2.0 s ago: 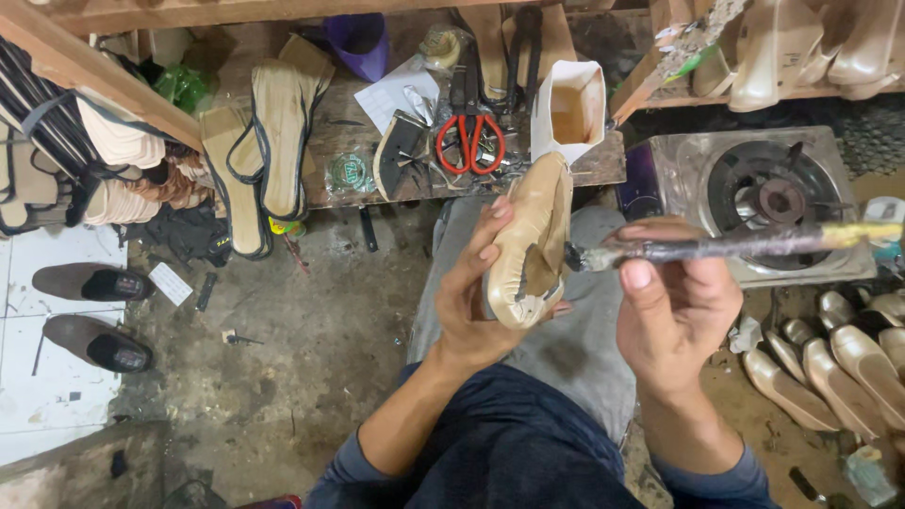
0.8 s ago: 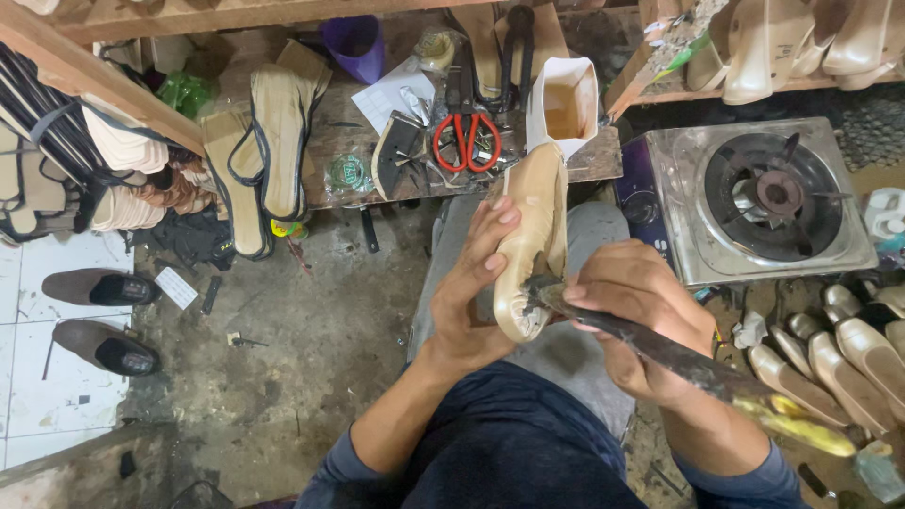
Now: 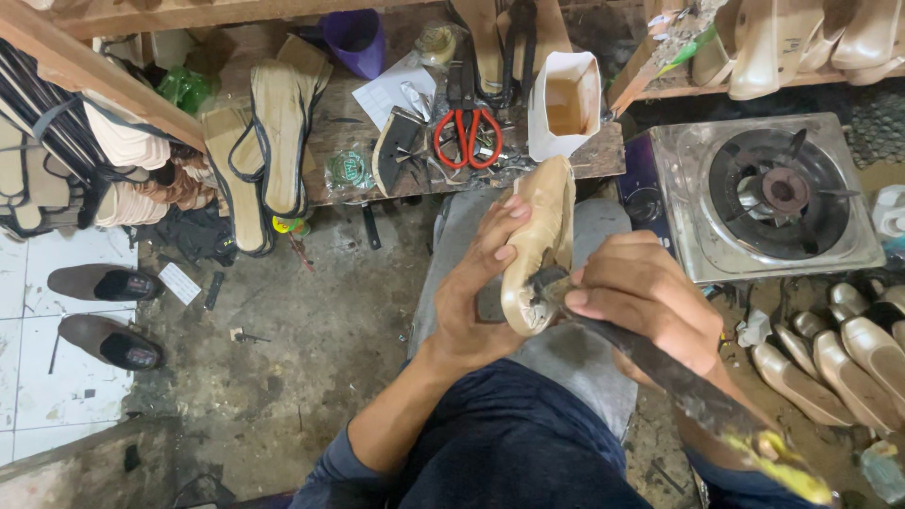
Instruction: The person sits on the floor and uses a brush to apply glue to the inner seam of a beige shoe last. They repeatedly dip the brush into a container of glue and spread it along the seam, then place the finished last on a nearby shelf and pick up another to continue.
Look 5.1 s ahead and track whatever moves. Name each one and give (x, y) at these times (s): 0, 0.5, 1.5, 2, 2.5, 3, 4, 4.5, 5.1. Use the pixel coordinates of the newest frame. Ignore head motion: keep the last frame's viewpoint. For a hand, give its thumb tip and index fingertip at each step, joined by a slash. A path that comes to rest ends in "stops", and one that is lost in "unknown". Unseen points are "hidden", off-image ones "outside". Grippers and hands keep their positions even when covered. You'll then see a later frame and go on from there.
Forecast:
beige shoe: (539, 245) (542, 248) (546, 259) (545, 271) (543, 277) (551, 283) (557, 296) (557, 296) (549, 286)
glue brush with yellow-tipped handle: (670, 376) (671, 368) (667, 384) (667, 382) (653, 380) (676, 384) (665, 210) (664, 207) (718, 344)
left hand: (565, 310)/(512, 247) (571, 313)/(515, 248) (573, 329)/(518, 242) (574, 343)/(523, 239) (574, 345)/(525, 241) (578, 348)/(534, 242) (579, 360)/(548, 246) (573, 356)/(550, 248) (569, 344)/(532, 238)
right hand: (584, 323)/(585, 293) (586, 333)/(585, 292) (571, 325)/(576, 287) (577, 319)/(585, 284) (575, 324)/(573, 289) (590, 318)/(597, 286) (608, 287)/(596, 268) (604, 282)/(601, 266) (604, 308)/(612, 275)

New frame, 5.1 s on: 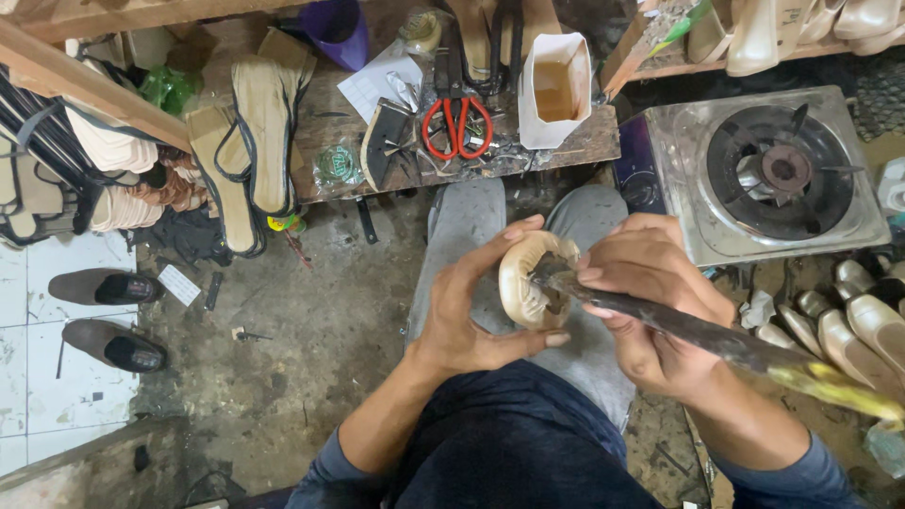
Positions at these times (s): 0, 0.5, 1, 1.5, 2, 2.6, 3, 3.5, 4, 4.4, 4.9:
beige shoe: (537, 280) (535, 287) (532, 289) (517, 295) (515, 288) (473, 284) (467, 272) (504, 267) (510, 283) (511, 285) (511, 293)
glue brush with yellow-tipped handle: (707, 336) (666, 370) (669, 343) (809, 268) (744, 339) (581, 77) (589, 65) (631, 307) (672, 301) (666, 310) (594, 360)
left hand: (560, 337)/(518, 231) (560, 345)/(522, 238) (554, 350)/(522, 236) (444, 276)/(534, 204) (464, 287)/(544, 217) (412, 279)/(451, 208) (411, 264)/(439, 200) (462, 276)/(481, 196) (474, 298)/(491, 211) (473, 290)/(491, 210) (465, 295)/(492, 212)
right hand: (590, 302)/(598, 268) (576, 341)/(580, 292) (585, 306)/(571, 298) (763, 293)/(768, 269) (624, 295)/(652, 270) (566, 97)/(575, 84) (577, 100)/(601, 92) (546, 259)/(561, 235) (556, 273)/(571, 246) (553, 271)/(567, 246) (544, 339)/(540, 265)

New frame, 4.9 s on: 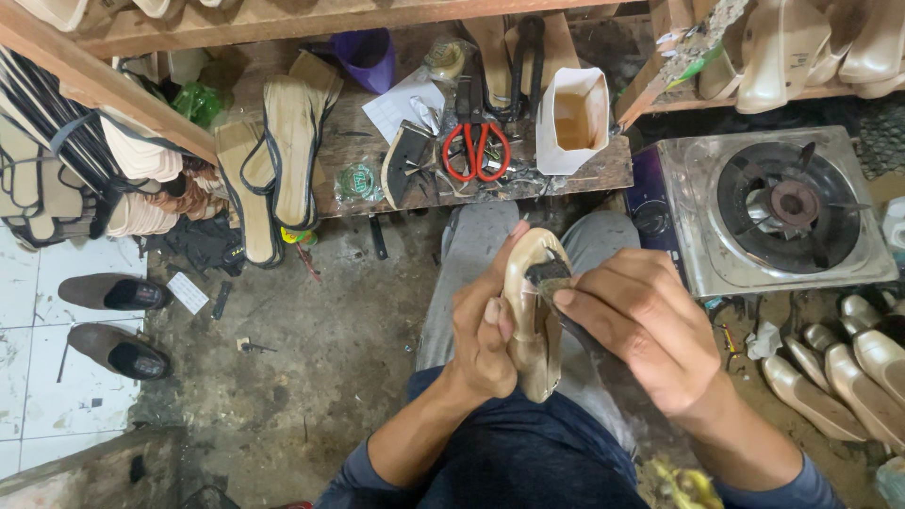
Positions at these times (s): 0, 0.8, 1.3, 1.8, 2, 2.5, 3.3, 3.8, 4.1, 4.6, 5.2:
beige shoe: (534, 312) (534, 320) (534, 320) (531, 319) (531, 317) (532, 318) (529, 315) (531, 316) (530, 316) (528, 315) (492, 310)
glue brush with yellow-tipped handle: (622, 382) (600, 400) (595, 383) (603, 383) (587, 398) (592, 393) (669, 225) (706, 234) (740, 286) (654, 371) (720, 90)
left hand: (492, 313)/(517, 234) (491, 290)/(520, 224) (491, 289)/(519, 225) (494, 285)/(521, 226) (491, 284)/(517, 223) (491, 279)/(520, 223) (490, 313)/(531, 242) (493, 322)/(533, 258) (486, 318)/(526, 252) (485, 314)/(525, 253) (410, 244)/(489, 219)
right hand: (571, 359)/(570, 287) (569, 341)/(561, 295) (567, 329)/(558, 294) (563, 330)/(557, 296) (563, 335)/(551, 306) (564, 331)/(555, 301) (588, 293)/(584, 274) (608, 285)/(614, 260) (616, 288)/(626, 263) (579, 315)/(589, 288) (641, 112)/(644, 104)

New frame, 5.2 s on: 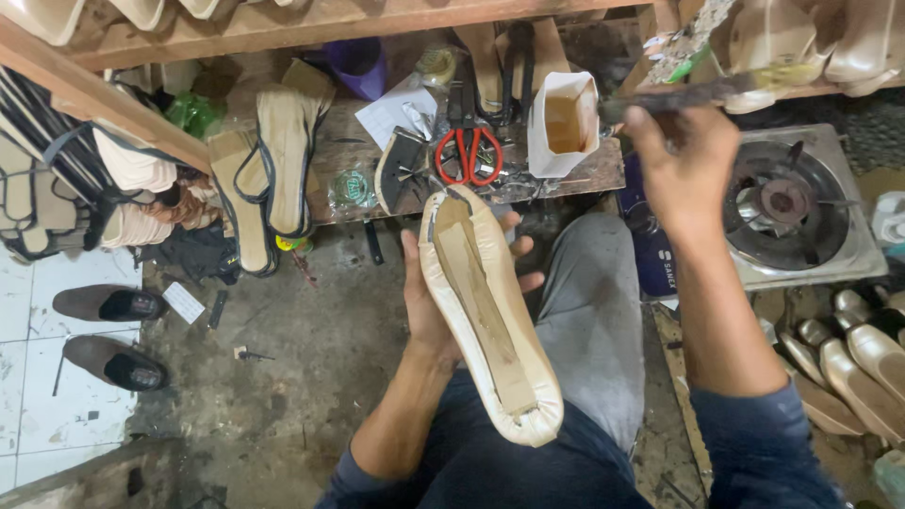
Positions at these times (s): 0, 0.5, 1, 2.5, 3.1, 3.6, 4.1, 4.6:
beige shoe: (488, 314) (478, 332) (519, 313) (528, 345) (527, 351) (526, 352) (522, 351) (519, 345)
glue brush with yellow-tipped handle: (707, 92) (573, 106) (697, 224) (648, 361) (626, 394) (627, 391) (610, 407) (578, 433)
left hand: (404, 250)/(483, 224) (420, 274)/(494, 265) (474, 278)/(486, 217) (489, 307)/(507, 237) (485, 304)/(508, 237) (482, 304)/(519, 246) (478, 288)/(512, 228) (476, 283)/(511, 225)
right hand: (630, 115)/(633, 107) (569, 139)/(589, 127) (590, 230)/(602, 207) (577, 308)/(582, 262) (575, 344)/(565, 301) (582, 346)/(569, 304) (561, 355)/(555, 330) (557, 382)/(538, 363)

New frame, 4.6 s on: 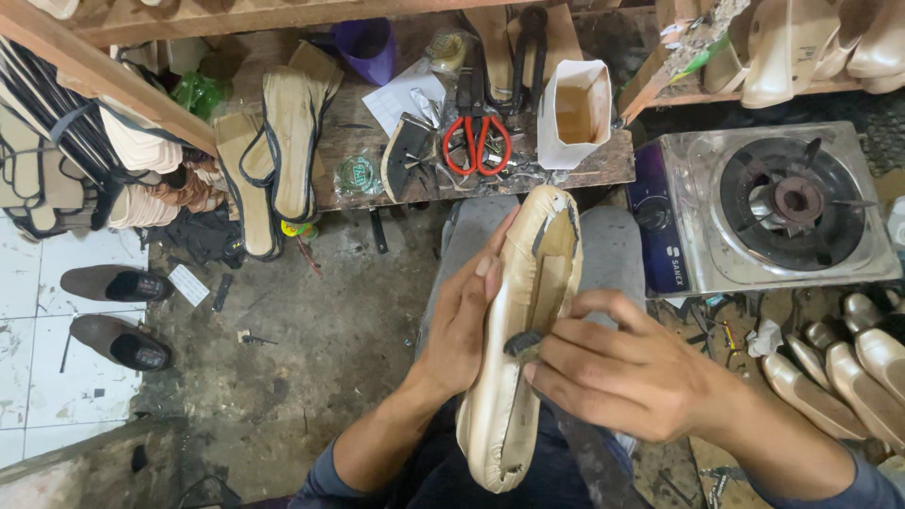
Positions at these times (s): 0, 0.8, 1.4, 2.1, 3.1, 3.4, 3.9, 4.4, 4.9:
beige shoe: (520, 336) (524, 334) (514, 330) (474, 290) (520, 284) (519, 290) (517, 281) (514, 268) (514, 264)
glue brush with yellow-tipped handle: (577, 427) (641, 217) (608, 375) (577, 102) (655, 294) (648, 302) (640, 336) (618, 401) (622, 422)
left hand: (478, 273)/(516, 215) (489, 293)/(524, 220) (477, 266)/(512, 214) (416, 271)/(489, 251) (482, 295)/(495, 227) (480, 300)/(496, 230) (481, 286)/(496, 224) (475, 267)/(488, 212) (476, 261)/(490, 207)
right hand: (558, 375)/(539, 356) (580, 285)/(577, 263) (567, 330)/(544, 289) (573, 125)/(585, 111) (559, 267)/(570, 237) (570, 273)/(577, 252) (574, 348)/(552, 275) (560, 352)/(537, 305) (565, 379)/(539, 338)

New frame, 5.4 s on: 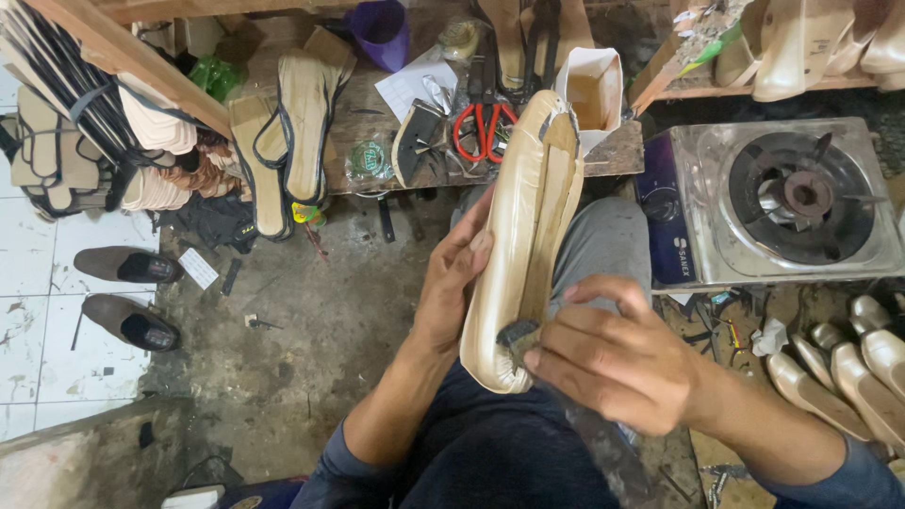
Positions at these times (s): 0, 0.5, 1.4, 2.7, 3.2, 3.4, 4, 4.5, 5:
beige shoe: (523, 243) (528, 254) (518, 252) (489, 229) (523, 201) (532, 199) (531, 212) (525, 206) (527, 216)
glue brush with yellow-tipped handle: (587, 421) (655, 308) (612, 307) (592, 96) (721, 122) (658, 251) (690, 173) (703, 256) (698, 301)
left hand: (486, 238)/(499, 187) (485, 254)/(509, 196) (468, 244)/(521, 213) (472, 271)/(447, 219) (517, 250)/(492, 198) (521, 252)/(500, 205) (530, 269)/(509, 231) (522, 261)/(509, 221) (529, 266)/(509, 220)
right hand: (544, 372)/(539, 352) (557, 313)/(549, 291) (576, 305)/(567, 279) (585, 122)/(600, 110) (631, 171)/(638, 147) (578, 230)/(595, 203) (597, 219)/(599, 196) (586, 267)/(597, 238) (584, 289)/(587, 262)

